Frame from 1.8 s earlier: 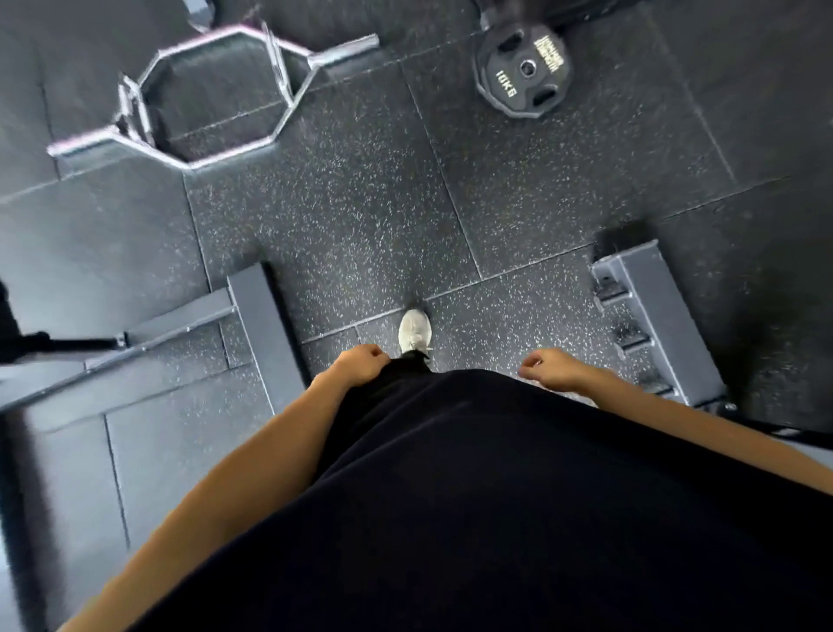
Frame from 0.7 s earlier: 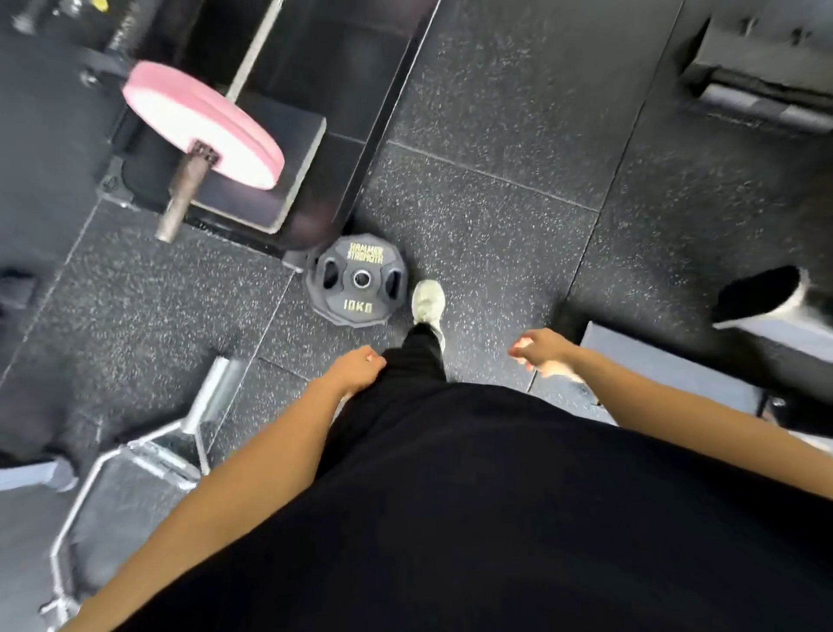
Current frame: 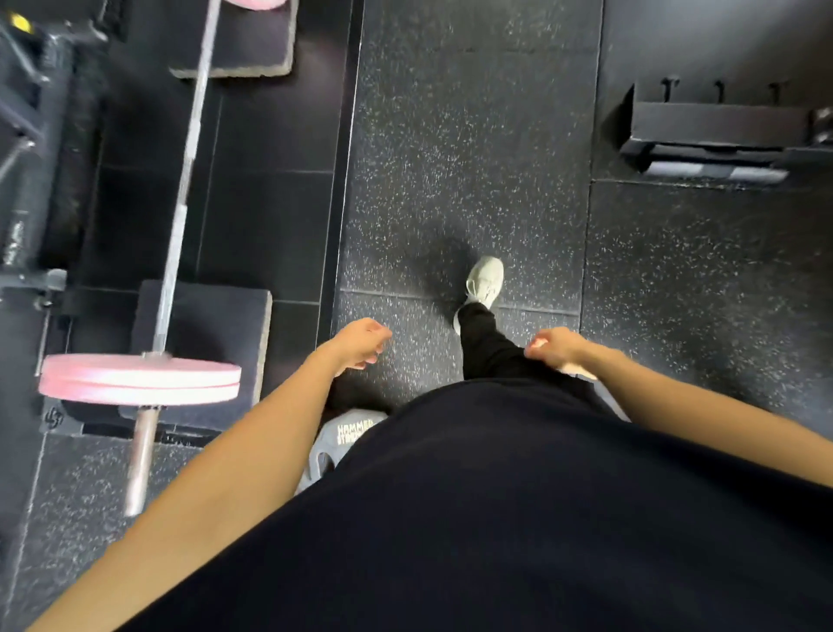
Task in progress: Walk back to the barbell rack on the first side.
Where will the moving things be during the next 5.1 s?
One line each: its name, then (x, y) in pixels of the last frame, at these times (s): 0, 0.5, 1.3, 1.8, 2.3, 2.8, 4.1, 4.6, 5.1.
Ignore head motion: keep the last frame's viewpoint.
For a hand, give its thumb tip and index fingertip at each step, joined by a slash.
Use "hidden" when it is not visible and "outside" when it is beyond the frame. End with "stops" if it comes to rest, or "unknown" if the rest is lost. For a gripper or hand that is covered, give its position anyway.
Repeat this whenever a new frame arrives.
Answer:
left hand: (388, 335)/(386, 343) (400, 131)/(394, 139) outside outside outside outside outside outside outside
right hand: (524, 350)/(528, 351) (550, 108)/(554, 118) outside outside outside outside outside outside outside

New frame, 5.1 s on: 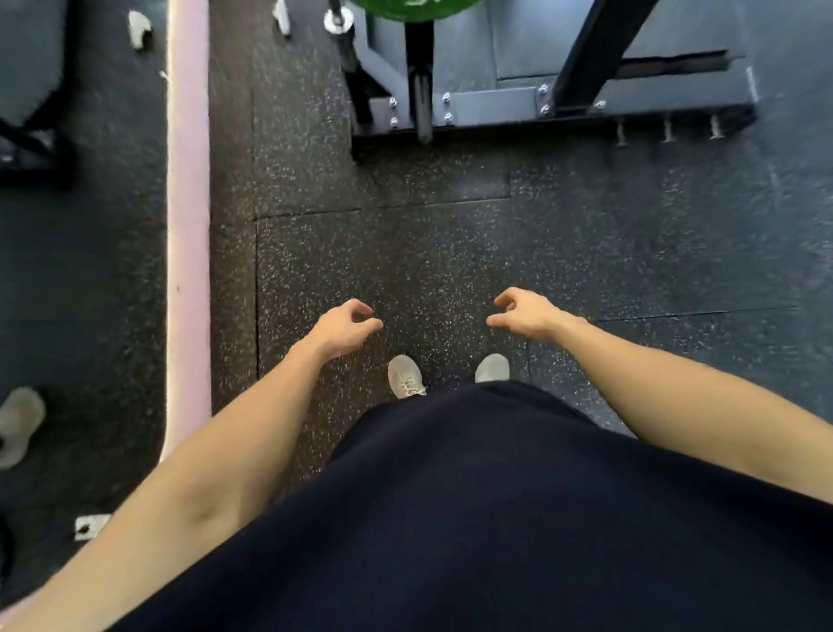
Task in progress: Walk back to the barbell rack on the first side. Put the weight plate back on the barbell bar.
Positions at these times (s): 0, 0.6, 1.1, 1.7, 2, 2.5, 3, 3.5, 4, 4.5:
left hand: (382, 317)/(371, 309) (383, 22)/(358, 0) unknown
right hand: (489, 319)/(498, 302) (545, 91)/(564, 41) unknown

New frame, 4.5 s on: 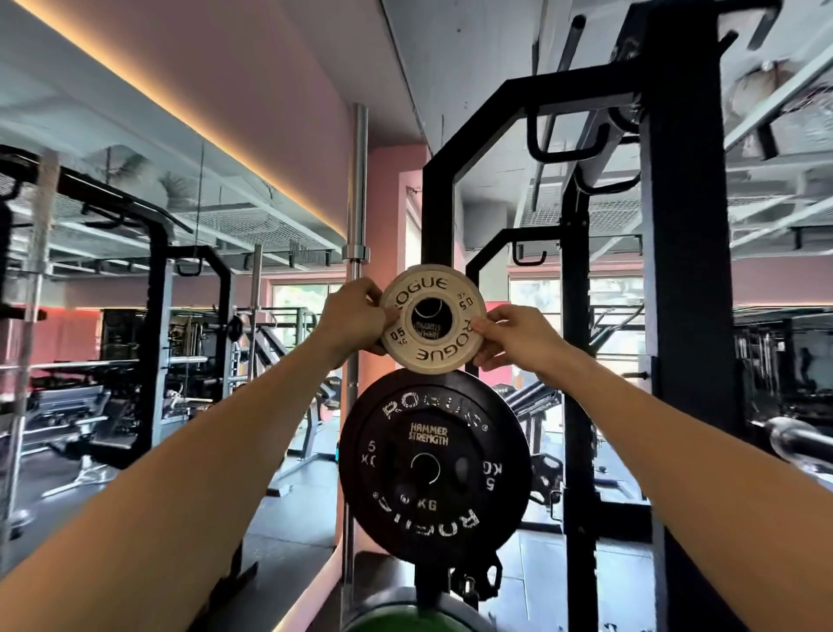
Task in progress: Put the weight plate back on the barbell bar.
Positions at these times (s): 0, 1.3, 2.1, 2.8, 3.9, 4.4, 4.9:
small white Rogue weight plate: (432, 319) outside outside outside (823, 444) (802, 438) (803, 442)
left hand: (394, 314)/(382, 308) outside outside outside (773, 449)/(778, 444) (759, 441)/(756, 438) outside/(826, 492)
right hand: (473, 322)/(478, 328) outside outside outside outside outside outside

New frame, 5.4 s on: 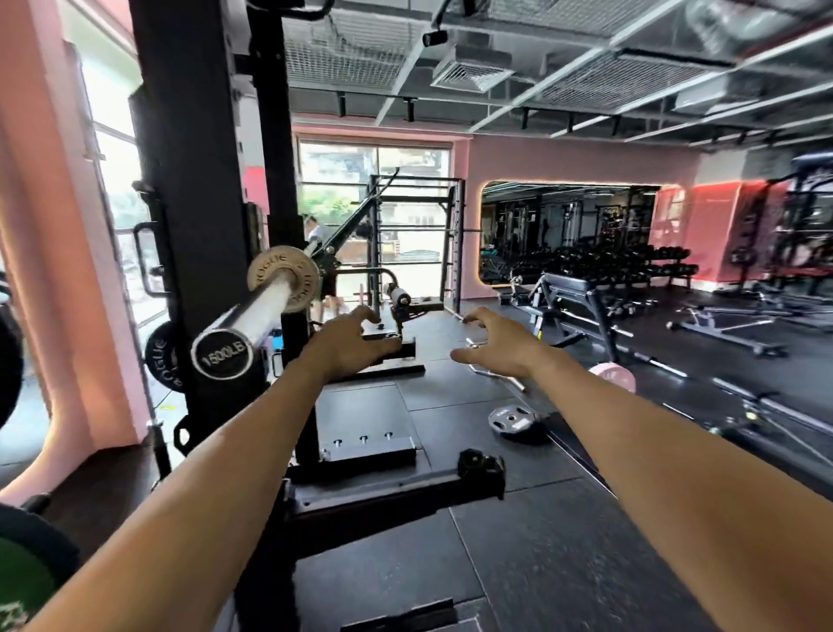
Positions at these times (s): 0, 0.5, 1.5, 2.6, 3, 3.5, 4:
black barbell collar clamp: (478, 465) (478, 465) (474, 464) (472, 384) (438, 308) (320, 303) (219, 353)
left hand: (402, 340)/(379, 324) (464, 361)/(447, 344) (474, 478)/(471, 470) (466, 409)/(466, 397) (436, 349)/(440, 329) (313, 380)/(275, 248) (198, 437)/(165, 309)
right hand: (451, 352)/(465, 316) (506, 374)/(518, 345) (496, 463)/(492, 458) (507, 385)/(511, 387) (468, 302)/(476, 311) (337, 309)/(363, 295) (248, 345)/(251, 350)

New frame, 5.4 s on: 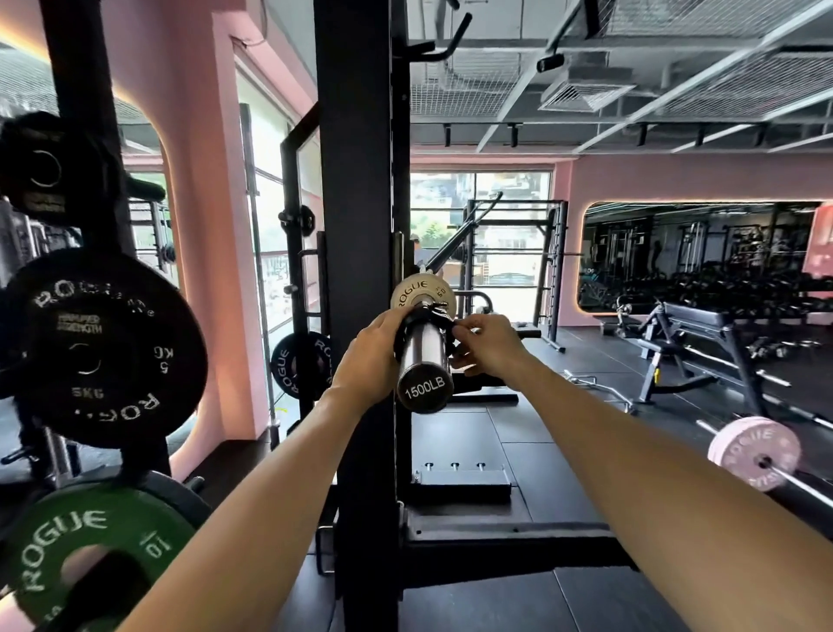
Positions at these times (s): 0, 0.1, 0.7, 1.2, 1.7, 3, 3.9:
black barbell collar clamp: (426, 327) (425, 322) (424, 303) (426, 298) (421, 293) (427, 292) (424, 299)
left hand: (413, 354)/(414, 304) (414, 343)/(418, 301) (409, 318)/(414, 288) (409, 314)/(417, 287) (413, 312)/(418, 288) (431, 279)/(416, 294) (404, 424)/(392, 423)
right hand: (456, 331)/(450, 327) (454, 327)/(449, 324) (446, 307)/(445, 307) (442, 288)/(453, 280) (435, 285)/(419, 276) (439, 300)/(444, 315) (454, 425)/(466, 419)

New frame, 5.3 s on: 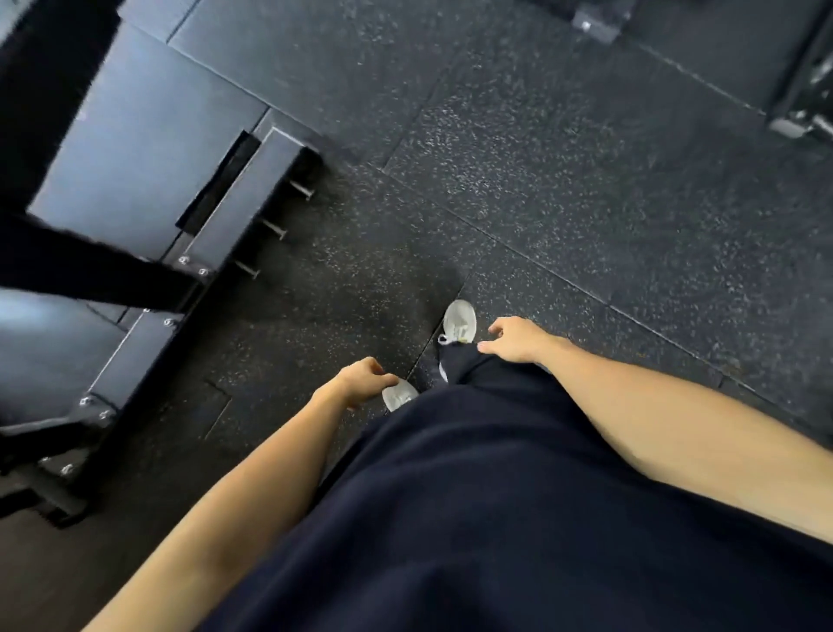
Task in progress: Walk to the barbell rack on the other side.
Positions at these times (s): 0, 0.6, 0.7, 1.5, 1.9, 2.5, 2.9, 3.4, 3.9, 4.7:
left hand: (398, 374)/(382, 372) (426, 180)/(413, 188) (425, 155)/(411, 166) outside outside outside outside outside outside outside
right hand: (476, 345)/(491, 331) (532, 161)/(538, 163) (530, 137)/(536, 141) outside outside outside outside outside outside outside

